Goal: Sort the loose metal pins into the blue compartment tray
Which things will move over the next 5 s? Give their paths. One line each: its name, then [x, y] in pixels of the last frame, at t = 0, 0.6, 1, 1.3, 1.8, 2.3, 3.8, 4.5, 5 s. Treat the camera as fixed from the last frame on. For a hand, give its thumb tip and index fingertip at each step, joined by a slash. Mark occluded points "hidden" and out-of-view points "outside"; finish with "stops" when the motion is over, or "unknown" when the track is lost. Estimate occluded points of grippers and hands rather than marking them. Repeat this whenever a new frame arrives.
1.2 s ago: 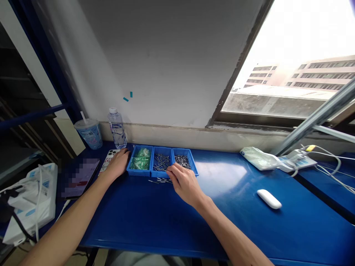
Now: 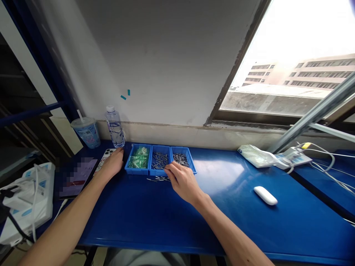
small metal pin: [164, 169] [164, 170] [164, 169] [164, 169] [163, 169] [162, 173] [162, 171] [174, 165] hidden
left hand: [118, 160]/[125, 151] [119, 160]/[124, 153] [117, 160]/[124, 153] [119, 156]/[125, 151] [157, 170]/[161, 167] [160, 176]/[160, 178] [158, 173]/[159, 176] [156, 176]/[157, 179] [146, 179]/[145, 183]
right hand: [167, 168]/[164, 172] [167, 168]/[164, 173] [166, 169]/[164, 173] [166, 169]/[163, 173] [166, 169]/[163, 171] [163, 174]/[163, 180] [166, 170]/[165, 176] [176, 163]/[172, 167] [185, 154]/[182, 151]

